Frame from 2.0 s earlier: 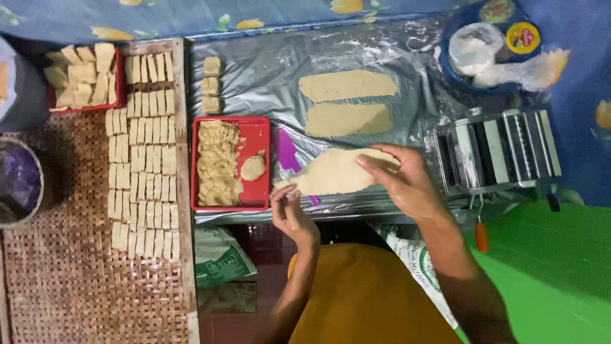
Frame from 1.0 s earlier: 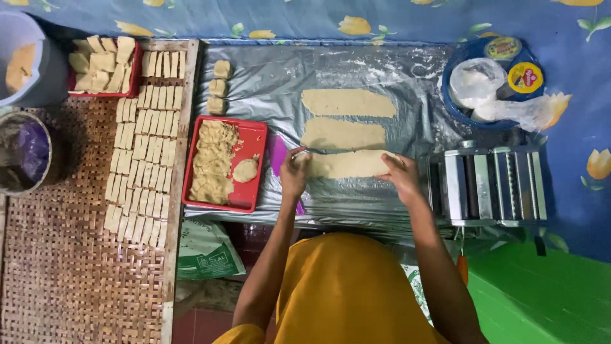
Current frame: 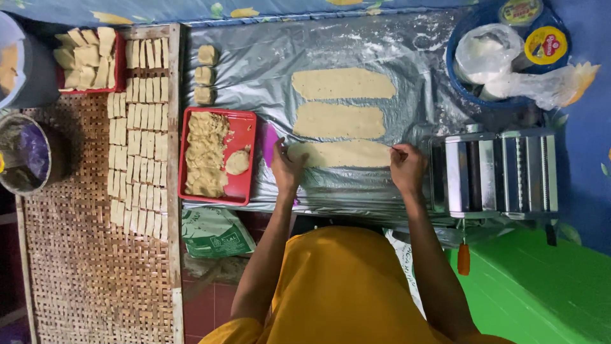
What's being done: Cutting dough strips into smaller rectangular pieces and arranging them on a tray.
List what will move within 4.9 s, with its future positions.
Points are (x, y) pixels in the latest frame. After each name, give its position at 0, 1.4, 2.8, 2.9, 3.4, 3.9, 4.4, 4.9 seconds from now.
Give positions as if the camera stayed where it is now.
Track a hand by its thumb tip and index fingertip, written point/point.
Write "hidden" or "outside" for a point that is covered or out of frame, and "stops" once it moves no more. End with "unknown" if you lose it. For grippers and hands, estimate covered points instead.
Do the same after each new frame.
flat dough sheet: (341, 154) (330, 162) stops
purple plastic knife: (271, 151) (271, 151) (295, 167) (300, 165) (296, 161) (293, 164) (292, 189) (294, 188)
left hand: (307, 155)/(283, 137) (347, 179)/(321, 147) (258, 175)/(265, 175) (272, 167)/(274, 163) (289, 158)/(287, 145) (291, 154)/(293, 146) (279, 160)/(281, 155) (285, 167)/(289, 161)
right hand: (392, 150)/(393, 148) (336, 174)/(349, 144) (294, 184)/(296, 181) (302, 180)/(306, 182) (296, 178)/(304, 181) (293, 180)/(300, 185) (293, 212)/(299, 213) (298, 200)/(303, 209)

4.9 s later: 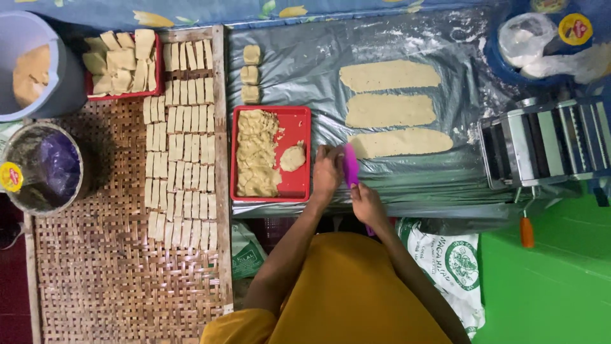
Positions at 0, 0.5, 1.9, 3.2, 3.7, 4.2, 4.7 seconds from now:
purple plastic knife: (352, 175) (369, 174) (367, 169) (366, 171) (367, 169) (373, 171) (375, 172)
round dough lump: (292, 158) (292, 158) (302, 153) (304, 149) (302, 148) (295, 135) (290, 114)
left hand: (340, 155)/(342, 150) (339, 157)/(339, 152) (300, 160)/(289, 156) (305, 151)/(297, 146) (298, 144)/(298, 141) (293, 131)/(297, 124) (293, 105)/(294, 87)
right hand: (353, 189)/(359, 197) (371, 184)/(369, 189) (371, 185)/(369, 195) (369, 188)/(369, 196) (370, 186)/(370, 196) (375, 189)/(374, 197) (377, 189)/(373, 198)

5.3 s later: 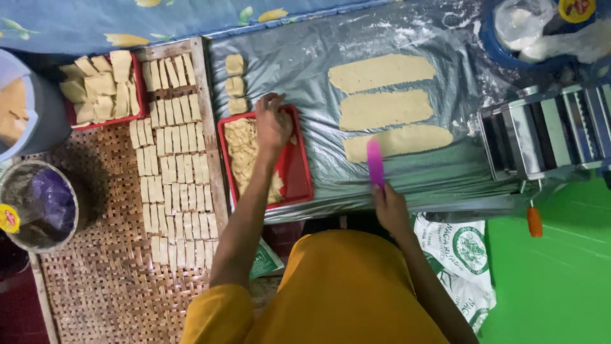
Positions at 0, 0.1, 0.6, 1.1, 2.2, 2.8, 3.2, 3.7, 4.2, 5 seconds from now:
purple plastic knife: (376, 168) (369, 165) (362, 158) (360, 157) (371, 157) (367, 151) (368, 151) (372, 176) (388, 160) (378, 150)
left hand: (282, 114)/(284, 97) (302, 130)/(302, 115) (346, 168)/(352, 153) (350, 170)/(354, 152) (357, 160)/(356, 142) (364, 157)/(361, 139) (365, 156)/(361, 138) (363, 158)/(359, 141) (373, 164)/(368, 143) (379, 165)/(369, 140)
right hand: (377, 187)/(378, 194) (370, 182)/(371, 189) (363, 176)/(368, 177) (360, 176)/(364, 179) (372, 175)/(375, 180) (369, 174)/(371, 174) (367, 169)/(371, 175) (373, 199)/(376, 201) (389, 178)/(392, 182) (373, 170)/(378, 180)

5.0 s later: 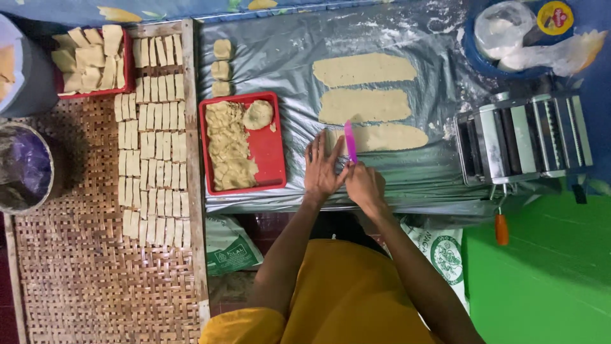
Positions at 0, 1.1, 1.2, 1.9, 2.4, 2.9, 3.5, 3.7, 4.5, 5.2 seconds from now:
purple plastic knife: (351, 148) (346, 148) (347, 148) (351, 171) (362, 155) (354, 146) stops
right hand: (343, 167)/(349, 178) (343, 164)/(346, 177) (341, 164)/(345, 178) (351, 188)/(354, 197) (359, 174)/(362, 178) (354, 163)/(356, 169) (349, 166)/(357, 170) stops

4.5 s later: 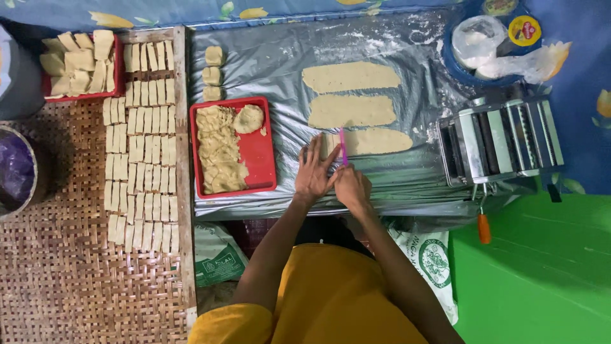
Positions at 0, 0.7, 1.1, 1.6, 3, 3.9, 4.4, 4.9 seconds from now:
purple plastic knife: (344, 152) (344, 152) (346, 167) (356, 164) (349, 151) (348, 154) (362, 166) (357, 150)
right hand: (339, 169)/(346, 175) (340, 169)/(345, 176) (345, 188)/(348, 194) (357, 181)/(358, 188) (347, 169)/(349, 176) (344, 171)/(346, 177) (363, 184)/(363, 190) (356, 165)/(358, 176)

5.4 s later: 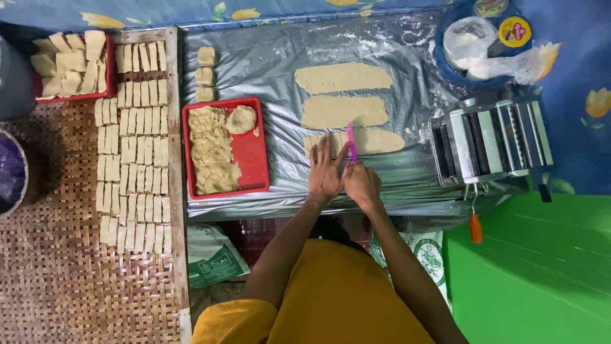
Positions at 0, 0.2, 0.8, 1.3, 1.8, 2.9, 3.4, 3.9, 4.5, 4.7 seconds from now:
purple plastic knife: (352, 149) (352, 148) (354, 165) (367, 156) (362, 148) (364, 166) (363, 149) stops
left hand: (349, 166)/(349, 143) (349, 166)/(349, 143) (349, 166)/(349, 144) (354, 168)/(357, 148) (356, 169)/(357, 147) (357, 171)/(357, 147) (357, 173)/(357, 149) (359, 175)/(359, 151) (363, 167)/(366, 145) (364, 167)/(364, 145)
right hand: (350, 164)/(354, 174) (349, 164)/(352, 174) (355, 183)/(355, 192) (368, 172)/(368, 178) (362, 164)/(363, 173) (362, 183)/(363, 193) (361, 165)/(361, 178) (371, 163)/(370, 173) (370, 164)/(369, 175) (367, 167)/(368, 177)

